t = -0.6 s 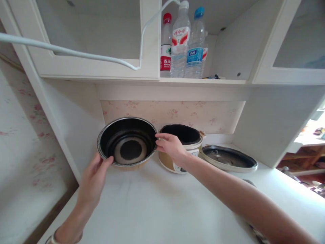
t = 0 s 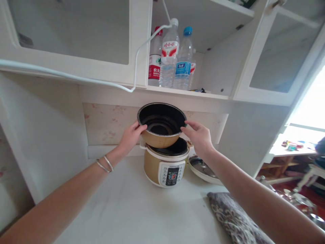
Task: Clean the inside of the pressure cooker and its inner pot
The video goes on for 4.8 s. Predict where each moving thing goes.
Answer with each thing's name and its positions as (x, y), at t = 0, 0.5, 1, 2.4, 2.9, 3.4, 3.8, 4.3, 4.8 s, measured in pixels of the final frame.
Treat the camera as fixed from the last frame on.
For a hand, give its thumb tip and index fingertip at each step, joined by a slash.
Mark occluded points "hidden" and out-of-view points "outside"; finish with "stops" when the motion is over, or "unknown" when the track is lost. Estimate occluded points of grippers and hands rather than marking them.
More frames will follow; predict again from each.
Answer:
gold inner pot with black lining: (161, 125) (170, 137) (169, 143) (168, 143) (168, 143) (168, 143) (168, 143) hidden hidden
white and brown pressure cooker lid: (204, 170) (204, 170) (204, 170) (211, 167) (213, 164) (194, 152) (178, 141) (168, 144) (166, 143)
left hand: (146, 126)/(148, 126) (157, 135)/(157, 137) (154, 143)/(155, 141) (151, 158)/(145, 142) stops
right hand: (182, 128)/(184, 122) (188, 140)/(187, 135) (187, 144)/(185, 139) (208, 176)/(206, 168) (216, 164)/(213, 160) unknown

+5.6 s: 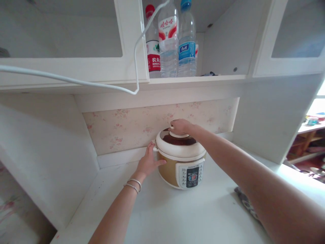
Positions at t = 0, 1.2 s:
white and brown pressure cooker lid: (180, 142) (205, 135)
left hand: (165, 161)/(154, 144) (197, 156)/(181, 142)
right hand: (170, 129)/(172, 127) (274, 217)/(260, 203)

